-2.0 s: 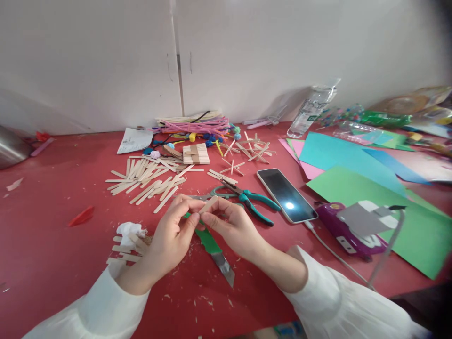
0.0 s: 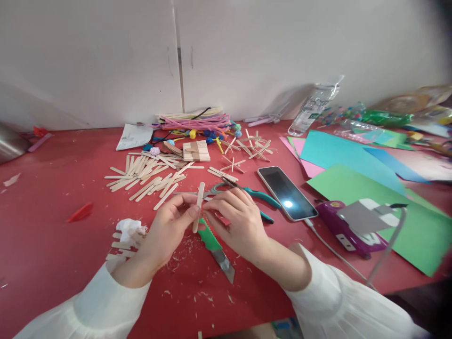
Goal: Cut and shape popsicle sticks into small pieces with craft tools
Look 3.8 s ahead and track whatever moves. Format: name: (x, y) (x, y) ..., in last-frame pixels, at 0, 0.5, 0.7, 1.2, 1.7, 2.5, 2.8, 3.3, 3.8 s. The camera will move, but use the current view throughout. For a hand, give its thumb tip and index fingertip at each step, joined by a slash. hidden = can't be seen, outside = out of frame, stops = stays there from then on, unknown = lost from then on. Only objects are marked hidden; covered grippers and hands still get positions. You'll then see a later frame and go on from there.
wooden popsicle stick: (198, 207) (201, 210) (201, 211) (202, 211) (199, 203) (193, 211) (185, 196) (170, 190) (189, 201)
green utility knife: (214, 247) (214, 247) (214, 247) (214, 247) (214, 247) (214, 247) (214, 247) (236, 214) (321, 264)
left hand: (205, 203)/(203, 205) (203, 206)/(204, 209) (204, 208)/(205, 210) (202, 210)/(207, 212) (197, 205)/(200, 207) (202, 209)/(204, 211) (183, 197)/(181, 199) (169, 195)/(166, 196) (179, 207)/(176, 211)
right hand: (206, 209)/(204, 211) (207, 210)/(206, 214) (209, 211)/(207, 215) (209, 210)/(207, 216) (208, 214)/(209, 221) (208, 206)/(205, 208) (200, 218)/(202, 200) (218, 199)/(213, 187) (250, 222)/(249, 206)

